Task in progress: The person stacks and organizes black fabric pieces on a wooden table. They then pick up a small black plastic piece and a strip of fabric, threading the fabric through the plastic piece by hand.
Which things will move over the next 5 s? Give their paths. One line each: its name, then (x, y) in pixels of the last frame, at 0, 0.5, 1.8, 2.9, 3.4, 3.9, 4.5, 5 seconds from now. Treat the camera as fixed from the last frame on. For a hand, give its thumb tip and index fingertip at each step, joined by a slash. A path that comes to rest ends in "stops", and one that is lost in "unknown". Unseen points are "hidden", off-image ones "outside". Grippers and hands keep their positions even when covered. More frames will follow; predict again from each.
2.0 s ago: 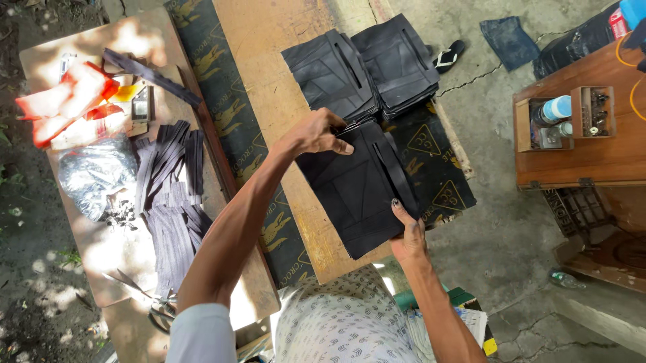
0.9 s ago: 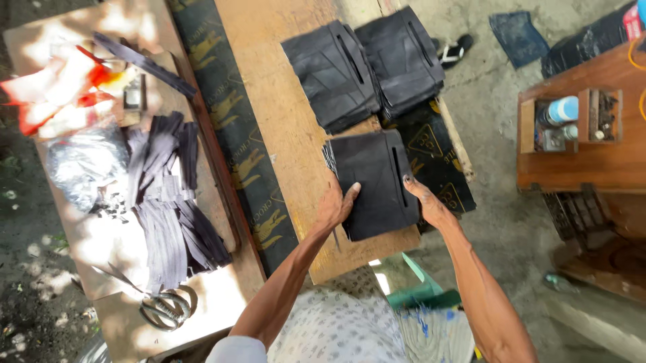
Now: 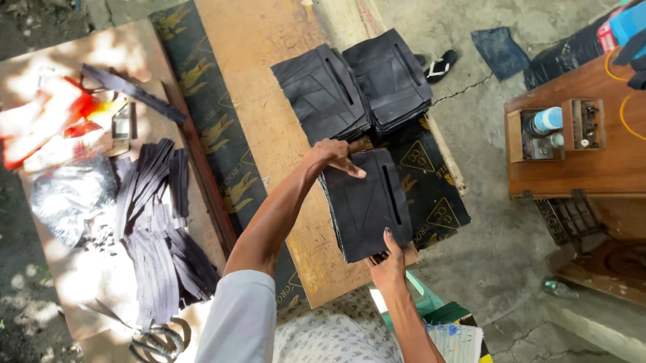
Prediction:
stack of black fabric panels: (320, 94) (320, 94) (320, 94) (327, 100) (320, 92) (280, 87) (272, 109) (281, 111)
left hand: (363, 178)/(359, 149) (345, 192)/(349, 157) (314, 212)/(313, 171) (331, 123)/(317, 132) (326, 111)/(321, 118) (287, 125)/(278, 138) (237, 136)/(233, 116) (261, 148)/(233, 116)
right hand: (388, 236)/(382, 233) (382, 241)/(390, 228) (399, 229)/(386, 221) (411, 233)/(435, 221) (390, 168)/(407, 151) (308, 96)/(321, 78) (314, 119)/(311, 92) (307, 123)/(319, 85)

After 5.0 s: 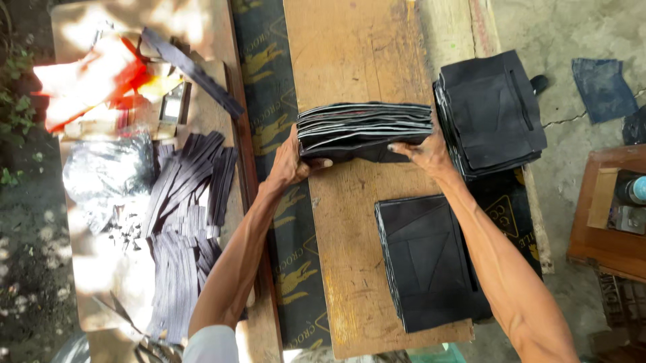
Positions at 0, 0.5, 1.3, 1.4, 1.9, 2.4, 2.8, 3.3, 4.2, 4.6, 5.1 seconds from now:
stack of black fabric panels: (365, 131) (519, 107) (517, 108) (525, 105) (580, 104) (481, 284) (449, 269) (452, 277) (448, 245) stops
stack of black fabric panels: (491, 113) (491, 113) (491, 113) (482, 158) (559, 125) (465, 284) (437, 269) (426, 277) (400, 250) stops
bunch of dark zipper strips: (187, 232) (187, 232) (187, 232) (187, 232) (187, 232) (187, 232) (187, 232) (187, 232) (191, 240) (202, 219) (211, 207)
left hand: (329, 163)/(307, 120) (467, 79)/(442, 62) (500, 80)/(473, 66) (501, 81)/(479, 67) (546, 61)/(537, 44) (465, 243)/(432, 215) (438, 236)/(403, 203) (430, 232)/(400, 172) (172, 287)/(138, 291) (230, 281)/(201, 277) (228, 281)/(183, 276)
right hand: (387, 146)/(413, 105) (534, 144)/(546, 134) (545, 149)/(527, 157) (553, 139)/(541, 143) (617, 138)/(626, 130) (499, 335)/(486, 319) (467, 326)/(459, 306) (478, 343)/(469, 330) (235, 287)/(235, 273) (242, 292)/(231, 285) (202, 171)/(239, 150)

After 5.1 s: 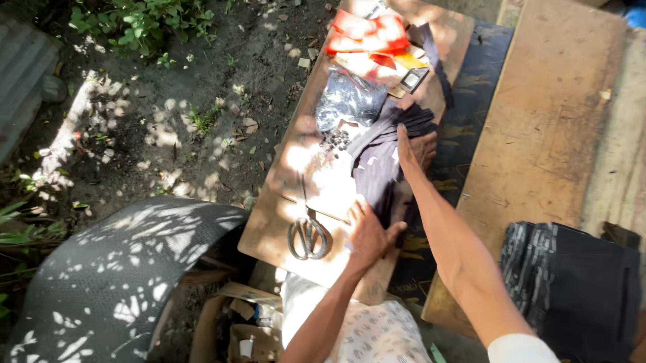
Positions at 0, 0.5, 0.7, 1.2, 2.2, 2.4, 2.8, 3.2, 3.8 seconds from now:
bunch of dark zipper strips: (386, 161) (380, 168) (382, 171) (379, 169) (367, 196) (372, 198) (356, 202) stops
left hand: (404, 224)/(359, 199) (398, 218)/(363, 193) (386, 217)/(361, 195) (364, 216)/(350, 207) (368, 209)/(339, 184) (367, 210)/(339, 183) (345, 181)/(335, 170) (325, 127)/(314, 121) (323, 116)/(322, 119)
right hand: (399, 131)/(432, 133) (372, 123)/(421, 121) (380, 133)/(426, 121) (405, 140)/(411, 130) (355, 130)/(389, 118) (392, 132)/(403, 120) (372, 200)/(380, 180) (400, 140)/(397, 132) (375, 90)/(379, 93)

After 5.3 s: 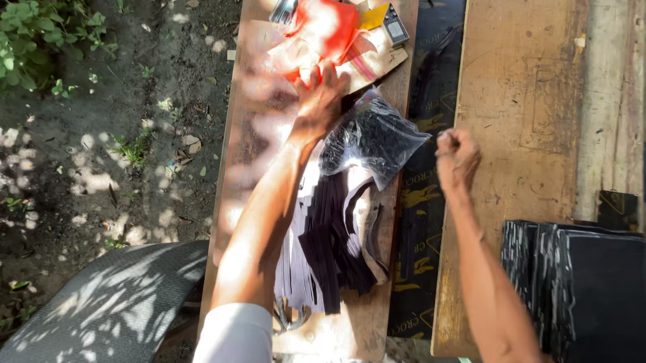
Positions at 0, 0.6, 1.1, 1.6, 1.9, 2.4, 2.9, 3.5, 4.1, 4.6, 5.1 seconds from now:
orange-red fabric piece: (321, 32) (300, 31) (305, 25) (318, 7) (308, 22) stops
flat paper and cardboard packets: (353, 55) (345, 60) (347, 56) (344, 50) (348, 72) stops
long dark zipper strip: (429, 71) (420, 77) (431, 92) (449, 96) outside (331, 97) stops
large metal scissors: (289, 315) (289, 315) (289, 315) (289, 315) (289, 315) (289, 315) (262, 285) (255, 278) stops
short dark zipper strip: (406, 242) (406, 242) (406, 242) (406, 242) (406, 242) (408, 240) (410, 238) (439, 257) (529, 316) (472, 281) (445, 250)
left hand: (348, 98)/(341, 75) (328, 98)/(335, 70) (328, 87)/(340, 57) (303, 80)/(312, 55) (274, 158)/(266, 126) (265, 272)/(244, 259) (258, 257)/(240, 254) (313, 333)/(307, 317) (373, 343)/(371, 329) (377, 342)/(378, 328) (368, 338)/(369, 322)
right hand: (445, 136)/(442, 138) (422, 112)/(421, 99) (430, 137)/(429, 123) (448, 129)/(448, 109) (493, 48)/(497, 15) (392, 206)/(391, 200) (424, 292)/(427, 281) (448, 288)/(450, 279) (553, 359)/(563, 346) (494, 297)/(498, 287) (393, 289)/(395, 280)

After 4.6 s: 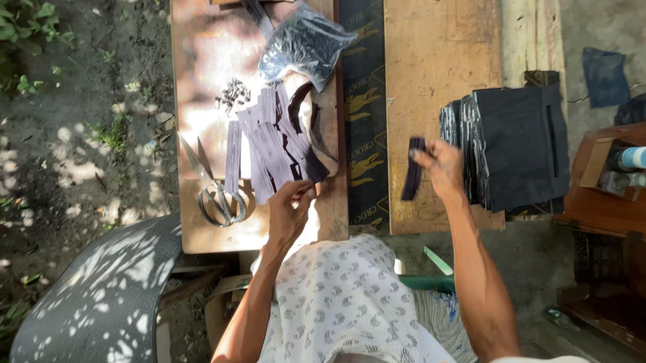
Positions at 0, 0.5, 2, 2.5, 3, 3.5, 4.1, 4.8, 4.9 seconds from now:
bunch of dark zipper strips: (275, 144) (272, 146) (282, 173) (273, 189) (269, 193) stops
clear plastic bag of black sliders: (305, 46) (305, 46) (305, 46) (305, 46) (311, 65) (306, 62) (309, 68) stops
short dark zipper strip: (414, 168) (388, 148) stops
short dark zipper strip: hidden hidden (276, 184) (263, 200) (245, 196) (223, 116) (245, 116) (226, 186) (226, 188)
pile of small black zipper sliders: (233, 95) (233, 95) (233, 95) (233, 95) (233, 95) (233, 103) (279, 129) stops
left hand: (310, 191)/(311, 181) (300, 184)/(299, 173) (271, 197)/(256, 174) (256, 207)/(242, 186) (242, 210)/(235, 190) (214, 133)/(213, 112) (235, 131)/(237, 107) (228, 191)/(229, 186) (229, 192)/(231, 189)
right hand: (415, 155)/(417, 146) (327, 161)/(327, 151) (300, 182)/(297, 169) (285, 172)/(287, 148) (288, 115)/(276, 101) (271, 92)/(267, 88) (295, 116)/(285, 110) (235, 115)/(218, 98) (238, 125)/(216, 112)

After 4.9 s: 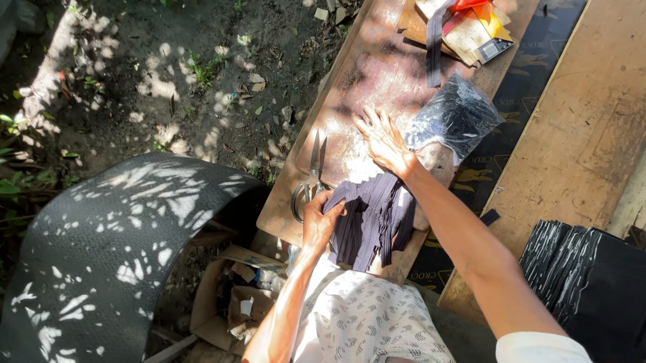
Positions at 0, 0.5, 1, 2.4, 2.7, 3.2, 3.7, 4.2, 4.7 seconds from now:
short dark zipper strip: (341, 197) (376, 195) (425, 239) (412, 237) (396, 225) (401, 216) (416, 242) stops
small black zipper slider: hidden hidden hidden hidden (414, 186) (418, 184) (452, 208) (433, 224) (434, 226)
left hand: (343, 202)/(344, 199) (376, 203)/(381, 199) (428, 249)/(425, 230) (409, 246)/(408, 241) (395, 242)/(394, 240) (404, 223)/(406, 223) (422, 229)/(424, 226) (421, 226)/(424, 228) (422, 223)/(426, 223)
right hand: (370, 137)/(358, 116) (416, 171)/(409, 164) (438, 248)/(438, 242) (428, 220)/(425, 217) (427, 185)/(419, 184) (426, 185)/(421, 179) (457, 206)/(455, 196) (440, 227)/(436, 215) (440, 229)/(436, 218)

